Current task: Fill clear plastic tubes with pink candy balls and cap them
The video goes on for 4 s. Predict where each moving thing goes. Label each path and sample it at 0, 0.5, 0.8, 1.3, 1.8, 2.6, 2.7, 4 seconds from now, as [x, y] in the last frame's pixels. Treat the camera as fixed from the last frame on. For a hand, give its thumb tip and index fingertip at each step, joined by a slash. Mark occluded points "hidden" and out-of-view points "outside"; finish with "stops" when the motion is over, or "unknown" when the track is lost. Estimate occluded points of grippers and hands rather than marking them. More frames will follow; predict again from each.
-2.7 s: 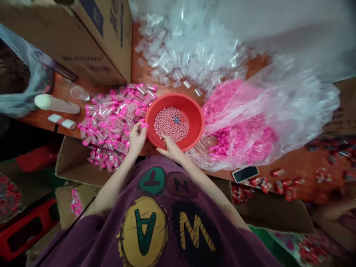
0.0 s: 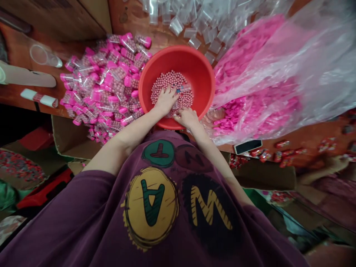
bunch of clear plastic tubes: [176, 109] [177, 109] [173, 111] [173, 110] [176, 110] [171, 111] [168, 108] hidden
left hand: [173, 99]/[178, 96] [173, 111]/[175, 110] [170, 117]/[170, 116] [164, 116]/[161, 113] [176, 112]/[171, 118] [165, 112]/[162, 119] [166, 107]/[165, 112] [188, 102]/[189, 90]
right hand: [175, 116]/[176, 115] [181, 102]/[179, 103] [178, 103]/[177, 107] [199, 93]/[199, 98] [180, 95]/[181, 107] [181, 88]/[186, 92] [170, 103]/[174, 102] [187, 117]/[186, 112]

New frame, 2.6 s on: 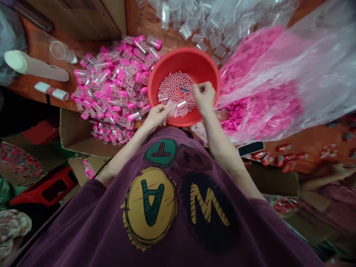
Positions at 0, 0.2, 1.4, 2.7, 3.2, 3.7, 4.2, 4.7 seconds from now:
clear plastic tube: hidden hidden [185, 111] [173, 95] [183, 103] [186, 106] [194, 115] [196, 114]
left hand: [171, 109]/[168, 115] [172, 105]/[171, 109] [193, 103]/[194, 92] [172, 95]/[172, 89] [183, 103]/[191, 99] [189, 95]/[190, 103] [204, 105]/[199, 110] [196, 120]/[202, 111]
right hand: [187, 88]/[191, 93] [176, 103]/[179, 102] [192, 115]/[191, 112] [166, 97]/[173, 89] [185, 104]/[182, 99] [190, 105]/[191, 98] [217, 126]/[213, 123] [225, 110]/[219, 108]

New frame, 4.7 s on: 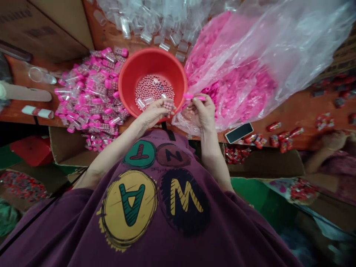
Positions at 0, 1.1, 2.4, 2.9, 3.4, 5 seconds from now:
clear plastic tube: [169, 106] [165, 106] [165, 107] [164, 107] [164, 106] [86, 93]
pink cap: [189, 97] [170, 101] [170, 104] [169, 102] [169, 102] [90, 90]
left hand: [168, 111]/[174, 102] [174, 105]/[173, 104] [178, 103]/[175, 109] [173, 105]/[171, 109] [174, 102]/[172, 108] [92, 91]/[90, 90]
right hand: [194, 97]/[192, 96] [173, 108]/[169, 100] [174, 109]/[169, 104] [165, 110]/[168, 97] [160, 114]/[168, 97] [168, 82]/[167, 84]

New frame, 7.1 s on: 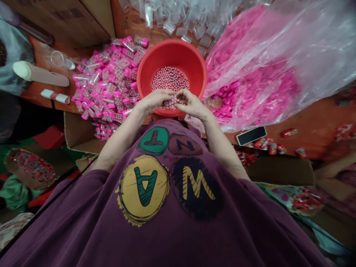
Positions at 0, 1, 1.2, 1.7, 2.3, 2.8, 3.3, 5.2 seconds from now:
clear plastic tube: [174, 100] [174, 98] [179, 100] [190, 90] [189, 90] [188, 95] [184, 98] hidden
pink cap: hidden hidden [212, 104] [203, 89] [201, 88] [194, 90] [189, 96] hidden
left hand: [173, 100]/[179, 97] [175, 91]/[170, 96] [180, 94]/[177, 97] [200, 93]/[194, 88] [194, 95]/[194, 87] [198, 94]/[195, 96] [194, 99]/[192, 100] unknown
right hand: [174, 105]/[175, 98] [213, 112]/[209, 107] [212, 106]/[210, 104] [212, 88]/[215, 77] [202, 91]/[200, 86] [197, 91]/[193, 89] [191, 101]/[187, 100] [164, 96]/[166, 89]

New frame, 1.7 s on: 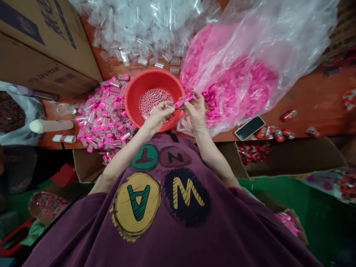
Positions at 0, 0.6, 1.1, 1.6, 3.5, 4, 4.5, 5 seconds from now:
clear plastic tube: [169, 107] [167, 107] [167, 111] [165, 115] hidden hidden hidden hidden
pink cap: [179, 103] [177, 103] [171, 107] [169, 113] hidden hidden hidden hidden
clear plastic tube: hidden hidden hidden hidden hidden [163, 99] [148, 117] [153, 109]
left hand: [177, 108]/[172, 104] [173, 110]/[171, 104] [175, 109]/[174, 111] [173, 114]/[172, 115] unknown
right hand: [185, 101]/[187, 91] [177, 106]/[176, 101] [173, 107]/[171, 106] [171, 117]/[168, 116] [153, 114]/[154, 108] [161, 98]/[162, 95] [146, 120]/[146, 116] [152, 106]/[154, 108]

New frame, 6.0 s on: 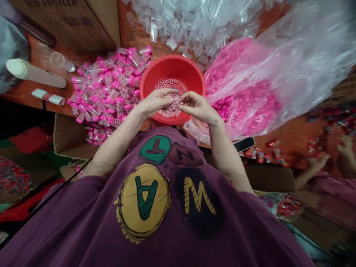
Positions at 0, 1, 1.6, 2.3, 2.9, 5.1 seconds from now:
clear plastic tube: [175, 100] [180, 110] [187, 109] [184, 111] [183, 112] hidden
pink cap: hidden [207, 115] [193, 105] [189, 108] [188, 109] hidden
left hand: [177, 99]/[177, 93] [182, 108]/[182, 107] [191, 109]/[192, 103] [192, 108]/[192, 109] [189, 111]/[188, 109] [114, 80]/[105, 74]
right hand: [177, 107]/[179, 102] [208, 113]/[209, 112] [198, 103]/[194, 101] [192, 114]/[187, 111] [180, 118]/[186, 104] [181, 102]/[180, 96]

